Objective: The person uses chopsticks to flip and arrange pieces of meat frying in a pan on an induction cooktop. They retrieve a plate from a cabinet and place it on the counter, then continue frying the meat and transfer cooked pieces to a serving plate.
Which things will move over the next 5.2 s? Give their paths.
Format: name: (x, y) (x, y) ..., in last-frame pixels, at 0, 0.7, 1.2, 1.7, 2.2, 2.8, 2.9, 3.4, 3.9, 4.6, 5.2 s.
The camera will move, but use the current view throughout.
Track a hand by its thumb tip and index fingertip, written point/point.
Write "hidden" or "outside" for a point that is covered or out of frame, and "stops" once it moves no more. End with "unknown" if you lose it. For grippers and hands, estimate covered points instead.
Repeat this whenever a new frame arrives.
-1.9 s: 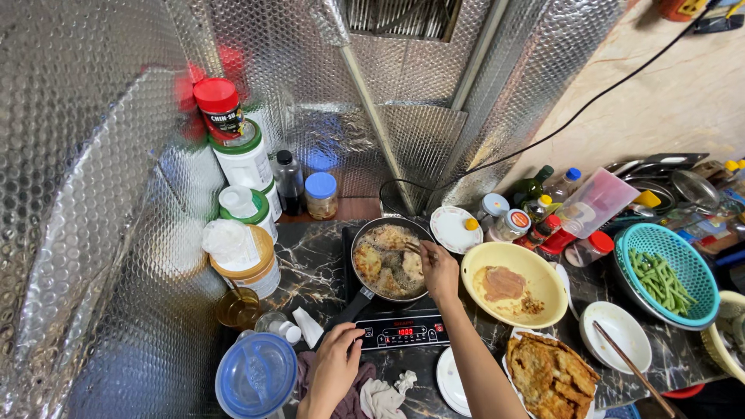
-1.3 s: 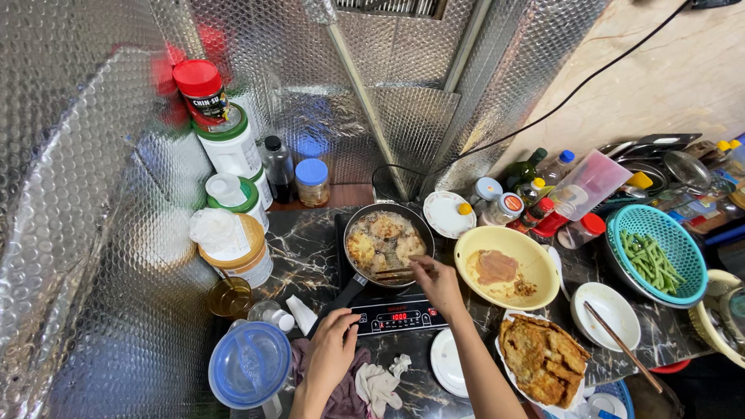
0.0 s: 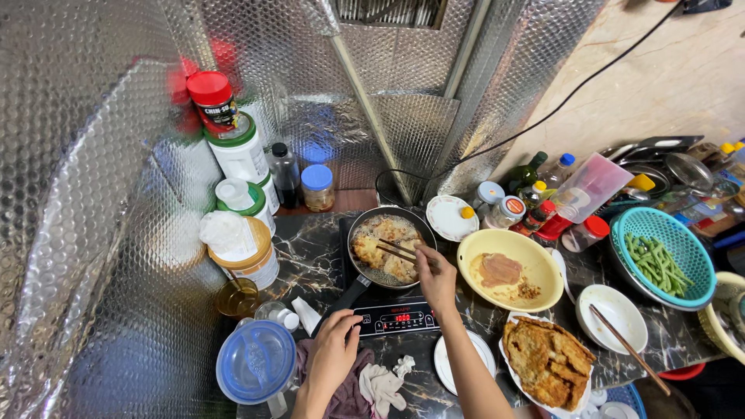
wooden chopsticks: (402, 251) (391, 252) (429, 258) (460, 296) (431, 268) (414, 254) (416, 256) (512, 294) (531, 305) (402, 278) (393, 251)
left hand: (357, 328)/(357, 319) (358, 326)/(358, 316) (359, 331)/(359, 321) (383, 339)/(383, 329) (383, 351)/(381, 340) (354, 331)/(355, 321) (353, 330)/(353, 321) (386, 337)/(387, 327) (398, 334)/(398, 323) (362, 328)/(362, 318) (354, 316)/(355, 306)
right hand: (417, 254)/(415, 246) (398, 249)/(399, 242) (456, 263)/(451, 257) (494, 307)/(484, 303) (454, 277)/(450, 273) (439, 258)/(435, 255) (445, 262)/(439, 260) (544, 315)/(537, 311) (531, 317)/(533, 315) (426, 275)/(421, 274) (410, 258)/(409, 256)

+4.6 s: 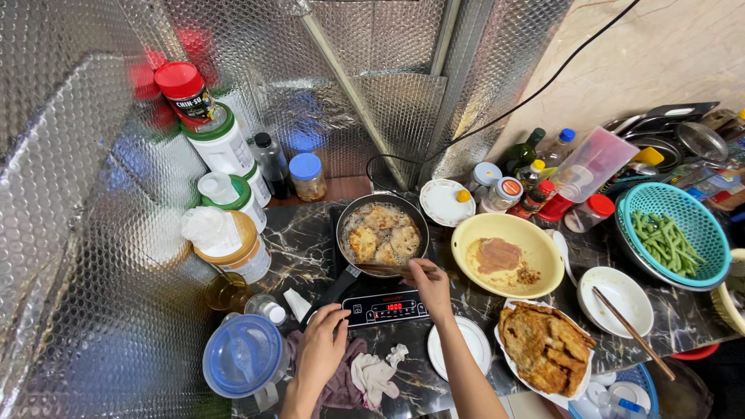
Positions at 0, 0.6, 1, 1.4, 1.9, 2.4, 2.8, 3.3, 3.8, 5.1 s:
wooden chopsticks: (390, 268) (376, 241) (387, 237) (370, 215) (361, 221) (356, 240) (358, 257) (371, 253) (511, 276) (402, 267)
left hand: (345, 321)/(346, 310) (336, 310)/(337, 299) (342, 311)/(342, 300) (330, 312)/(330, 303) (328, 309)/(327, 300) (329, 311)/(328, 300) (332, 313)/(330, 302) (338, 316)/(337, 305) (373, 325)/(373, 312) (345, 333)/(343, 321)
right hand: (414, 263)/(409, 263) (393, 248)/(393, 246) (403, 246)/(405, 243) (372, 220)/(374, 218) (369, 225)/(371, 221) (365, 245)/(365, 242) (371, 258)/(371, 255) (394, 254)/(392, 252) (537, 294)/(531, 292) (423, 269)/(419, 265)

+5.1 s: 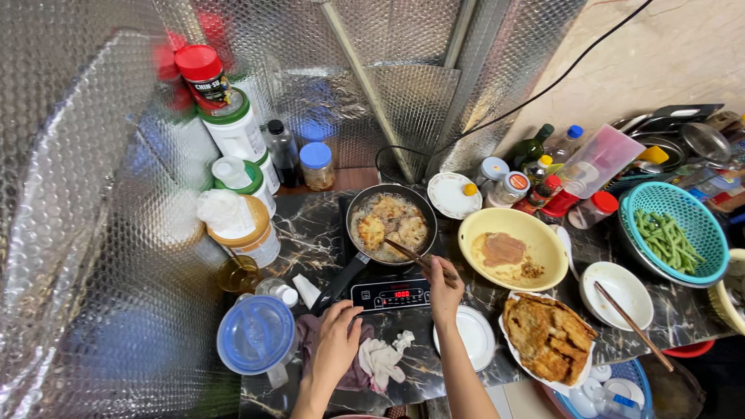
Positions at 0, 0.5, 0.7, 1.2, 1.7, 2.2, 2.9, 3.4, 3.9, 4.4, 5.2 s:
wooden chopsticks: (416, 258) (412, 249) (407, 241) (435, 253) (421, 259) (418, 256) (476, 270) (478, 281) (477, 277) (470, 253) (449, 279)
white and pink cloth: (380, 363) (380, 363) (380, 363) (380, 363) (380, 363) (380, 363) (380, 363) (380, 363) (384, 359) (489, 384) (431, 351)
left hand: (360, 320)/(358, 308) (343, 313)/(342, 302) (343, 313)/(343, 302) (344, 315)/(345, 304) (357, 318)/(357, 306) (364, 315)/(362, 303) (394, 345)/(391, 326) (397, 327)/(381, 290) (386, 363)/(390, 345) (492, 396)/(496, 370) (423, 363)/(434, 344)
right hand: (436, 260)/(432, 256) (431, 256)/(430, 250) (428, 247)/(428, 240) (459, 256)/(457, 251) (444, 260)/(442, 255) (435, 255)/(435, 249) (517, 289)/(508, 283) (515, 297)/(508, 293) (516, 292)/(509, 290) (503, 275)/(494, 268) (476, 314)/(469, 306)

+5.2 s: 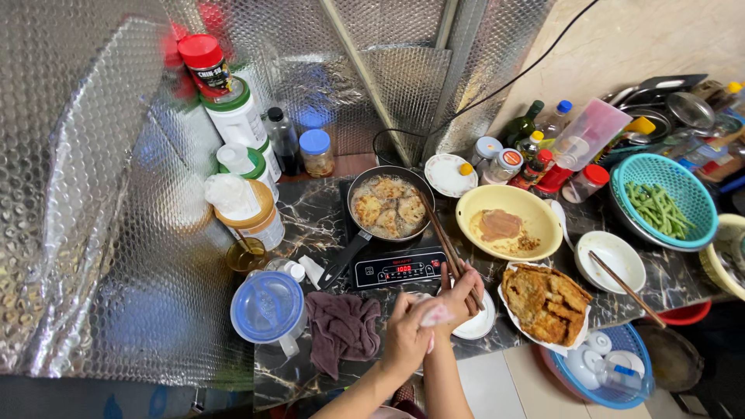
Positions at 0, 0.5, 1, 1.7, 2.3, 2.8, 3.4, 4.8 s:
wooden chopsticks: (447, 246) (425, 240) (407, 214) (427, 186) (403, 195) (397, 204) (388, 224) (397, 216)
white and pink cloth: (433, 313) (404, 302) (383, 294) (389, 299) (394, 312) (397, 329) stops
left hand: (426, 322)/(436, 304) (404, 290)/(422, 308) (381, 292)/(388, 287) (395, 304)/(392, 289) (394, 323)/(390, 302) (395, 348)/(393, 318) (389, 325)/(385, 300) (376, 323)/(374, 299)
right hand: (474, 275)/(467, 269) (458, 275)/(449, 267) (420, 225)/(419, 220) (445, 177)/(443, 176) (422, 192)/(421, 190) (411, 202)/(410, 197) (407, 223)/(406, 218) (419, 213)/(417, 213)

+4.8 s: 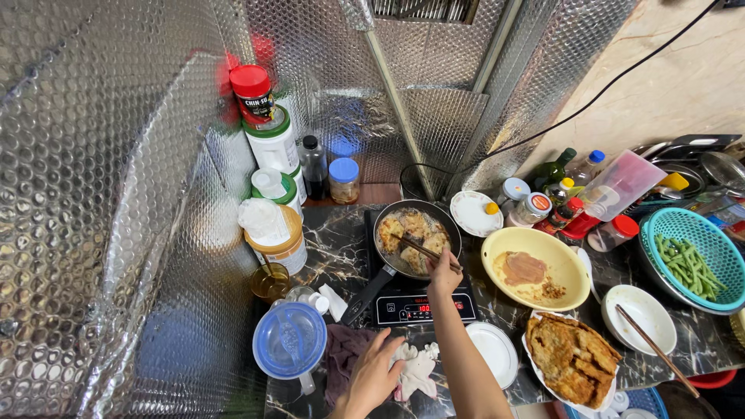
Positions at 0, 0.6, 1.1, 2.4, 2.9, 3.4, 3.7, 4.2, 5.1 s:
wooden chopsticks: (423, 250) (460, 238) (474, 246) (563, 274) (542, 279) (570, 274) (578, 269) (485, 230) (413, 243)
golden fried meat piece: (390, 234) (423, 222) (433, 235) stops
thin raw meat slice: hidden hidden hidden (535, 265) (535, 265) (535, 264) (538, 263) (433, 223) (389, 231)
left hand: (401, 364)/(400, 338) (402, 358)/(402, 332) (414, 360)/(412, 334) (486, 363)/(479, 342) (480, 362)/(474, 340) (475, 367)/(470, 344) (475, 369)/(471, 344) (430, 360)/(426, 336) (402, 347)/(399, 323)
right hand: (446, 249)/(443, 248) (485, 239)/(483, 237) (493, 249)/(489, 246) (593, 281)/(588, 280) (563, 283)/(561, 278) (607, 284)/(601, 283) (619, 280)/(614, 276) (518, 230)/(517, 228) (433, 234)/(431, 230)

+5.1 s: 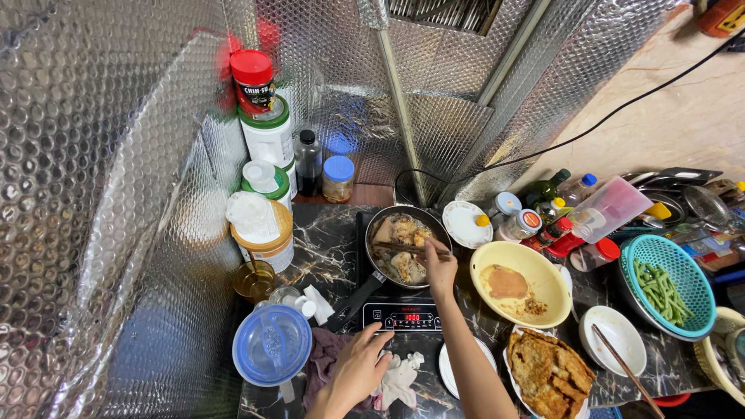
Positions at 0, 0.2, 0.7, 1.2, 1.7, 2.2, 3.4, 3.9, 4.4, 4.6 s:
wooden chopsticks: (406, 248) (412, 247) (413, 242) (413, 246) (399, 243) (395, 241) (418, 240) (400, 248) (397, 268) (404, 259)
thin raw meat slice: (383, 234) (380, 236) (379, 238) (382, 239) (381, 240) (383, 237) (388, 241) (384, 247) (380, 255) (379, 253)
left hand: (388, 357)/(387, 331) (387, 356)/(386, 331) (387, 361)/(387, 338) (387, 361)/(388, 336) (386, 359)/(386, 336) (386, 359)/(386, 335) (386, 369)/(387, 342) (391, 373)/(390, 352) (388, 369)/(388, 348) (386, 369)/(386, 347)
right hand: (427, 241)/(425, 236) (436, 240)/(433, 236) (436, 241)/(434, 236) (441, 246)/(439, 241) (425, 241)/(423, 236) (411, 256)/(413, 249) (420, 246)/(422, 239) (420, 238)/(418, 234) (411, 261)/(410, 256) (428, 251)/(424, 247)

